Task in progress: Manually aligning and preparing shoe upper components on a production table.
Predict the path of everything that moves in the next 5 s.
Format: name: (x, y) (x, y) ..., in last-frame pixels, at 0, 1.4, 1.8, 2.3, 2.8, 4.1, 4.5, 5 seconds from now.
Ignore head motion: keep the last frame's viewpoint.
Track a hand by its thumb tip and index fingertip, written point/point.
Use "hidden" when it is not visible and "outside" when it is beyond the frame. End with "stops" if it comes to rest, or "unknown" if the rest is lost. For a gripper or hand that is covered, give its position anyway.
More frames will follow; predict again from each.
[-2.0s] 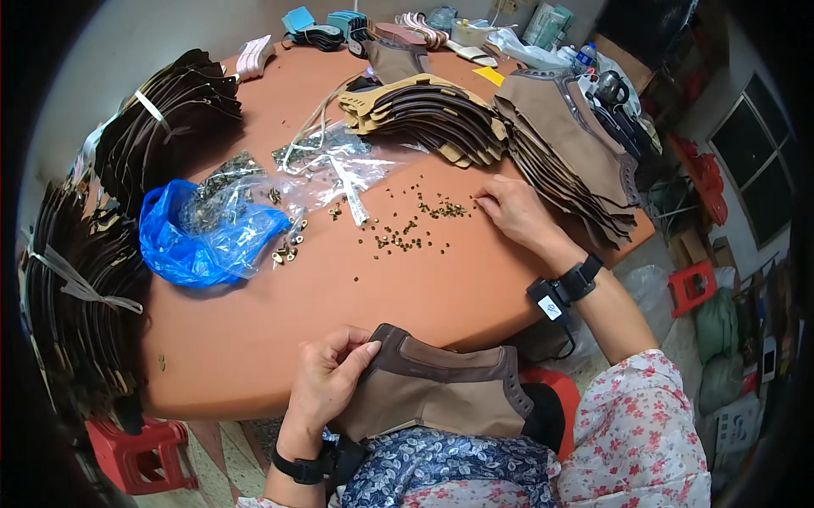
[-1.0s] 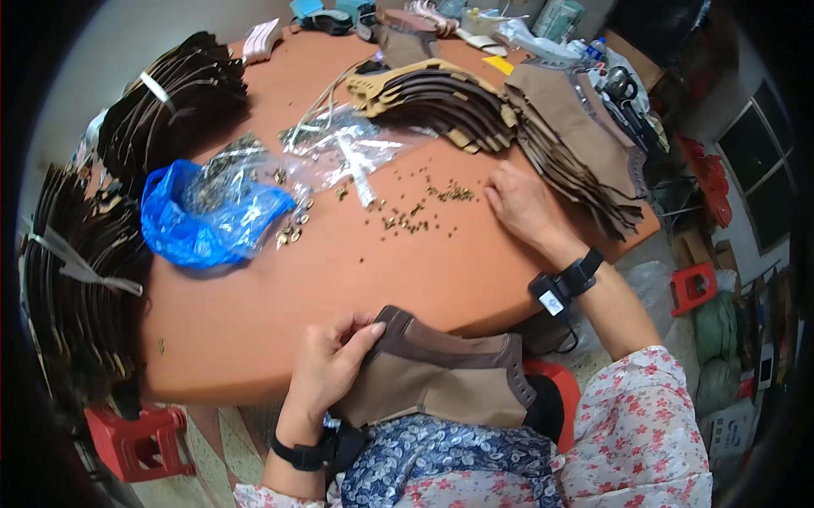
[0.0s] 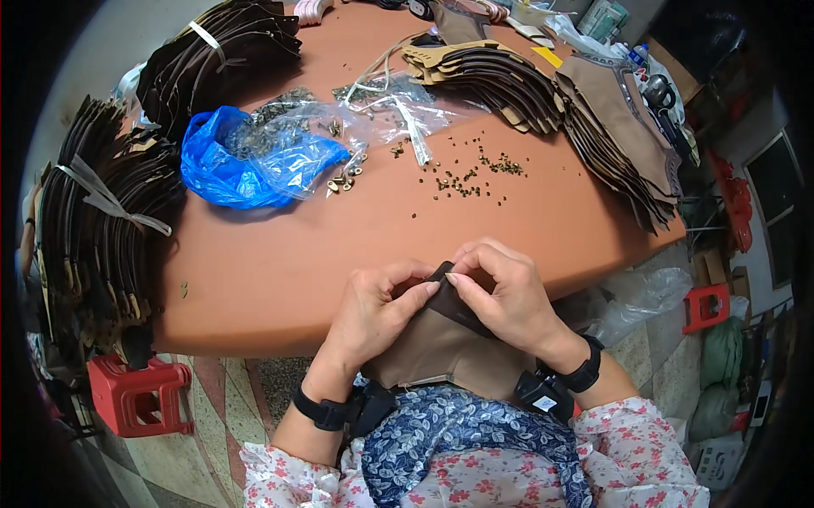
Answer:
brown shoe upper with dark trim: (448, 345) (465, 344) (473, 345) (473, 345) (477, 345) (472, 345) (447, 347) (444, 346)
small metal rivet: hidden hidden (523, 175) (523, 197) (526, 196) (516, 210) (442, 284) (439, 281)
left hand: (433, 286)/(439, 275) (429, 299)/(430, 293) (425, 297)/(427, 289) (425, 295)/(427, 287) (422, 292)/(424, 284) (422, 293)/(431, 283) (420, 291)/(434, 273) (423, 292)/(434, 275)
right hand: (458, 278)/(466, 274) (473, 275)/(470, 270) (530, 178)/(532, 176) (529, 200)/(530, 197) (531, 198)/(533, 194) (520, 215)/(524, 214) (453, 289)/(461, 286) (447, 286)/(457, 281)

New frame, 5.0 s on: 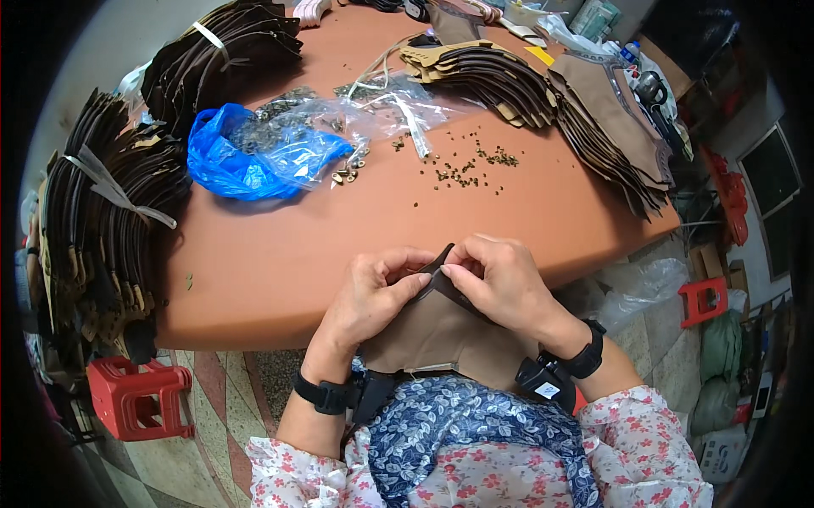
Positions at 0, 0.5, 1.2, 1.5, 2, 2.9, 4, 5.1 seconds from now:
brown shoe upper with dark trim: (448, 330) (462, 336) (462, 336) (461, 336) (480, 334) (480, 279) (469, 277) (460, 296)
small metal rivet: hidden hidden hidden hidden hidden hidden (511, 149) (448, 252)
left hand: (426, 278)/(436, 261) (422, 284)/(431, 266) (436, 273)/(438, 259) (432, 272)/(437, 262) (417, 293)/(419, 282) (434, 249)/(440, 254) (434, 257)/(439, 249) (439, 263)/(442, 252)
right hand: (449, 271)/(459, 266) (444, 271)/(451, 264) (539, 278)/(537, 275) (532, 321)/(532, 309) (549, 327)/(552, 323) (520, 169)/(515, 169) (514, 148)/(520, 148) (459, 254)/(466, 245)

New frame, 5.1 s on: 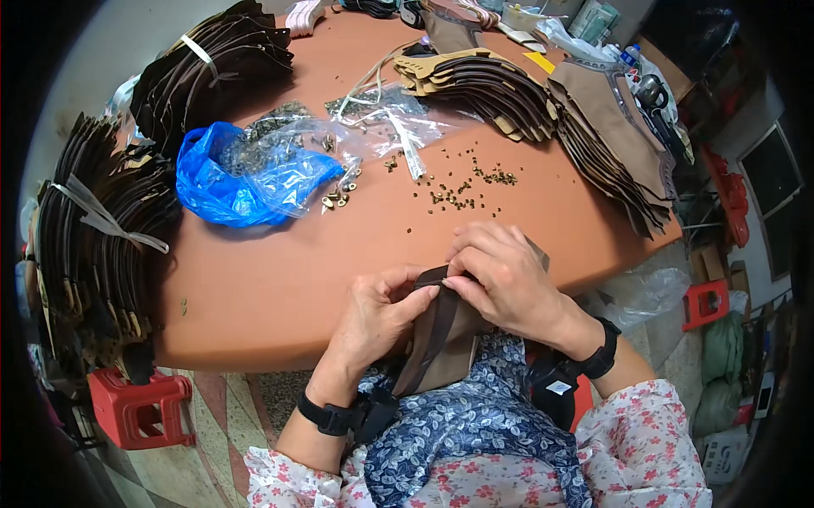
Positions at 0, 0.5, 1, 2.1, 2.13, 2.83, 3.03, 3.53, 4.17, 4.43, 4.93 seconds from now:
brown shoe upper with dark trim: (455, 325) (456, 323) (459, 317) (466, 308) (466, 308) (465, 308) (467, 310) (453, 330) stops
small metal rivet: hidden hidden hidden (514, 190) (514, 191) (511, 194) (520, 198) (434, 285) hidden hidden hidden
left hand: (434, 291)/(437, 278) (430, 290)/(437, 276) (423, 286)/(430, 281) (421, 286)/(424, 285) (421, 286)/(424, 285) (420, 287)/(421, 284) (423, 289)/(424, 282) stops
right hand: (454, 282)/(462, 274) (448, 276)/(445, 263) (481, 235)/(479, 228) (523, 193)/(521, 190) (522, 193)/(521, 190) (517, 194)/(520, 191) (528, 202)/(533, 200) (446, 287)/(455, 282) (442, 277)/(451, 274) (441, 277)/(440, 267) (451, 285)/(463, 272)

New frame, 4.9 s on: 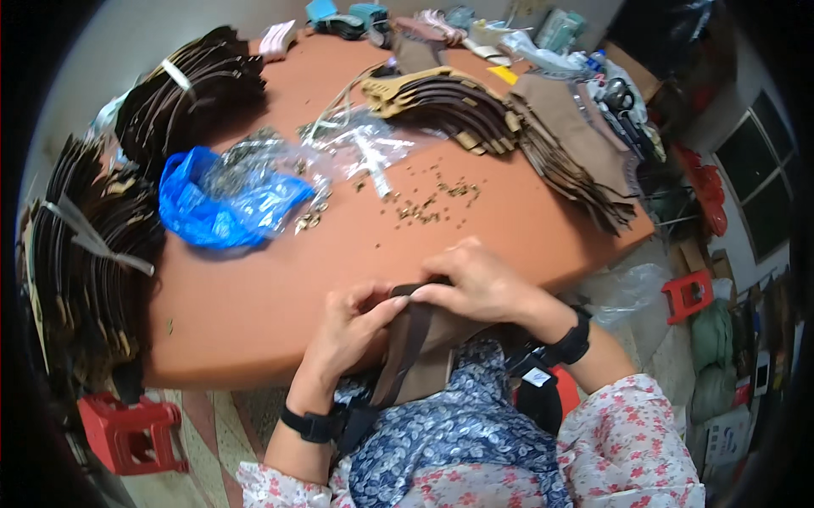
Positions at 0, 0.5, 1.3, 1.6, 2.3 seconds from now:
brown shoe upper with dark trim: (427, 338) (427, 345) (576, 122) (576, 115) (576, 115)
left hand: (398, 303)/(399, 296) (381, 305)/(381, 273) (360, 289)/(359, 252) (368, 296)/(372, 269) (366, 299)/(372, 274)
right hand: (419, 295)/(430, 282) (424, 310)/(423, 289) (624, 152)/(625, 156) (626, 107)/(638, 94) (472, 99)/(475, 94)

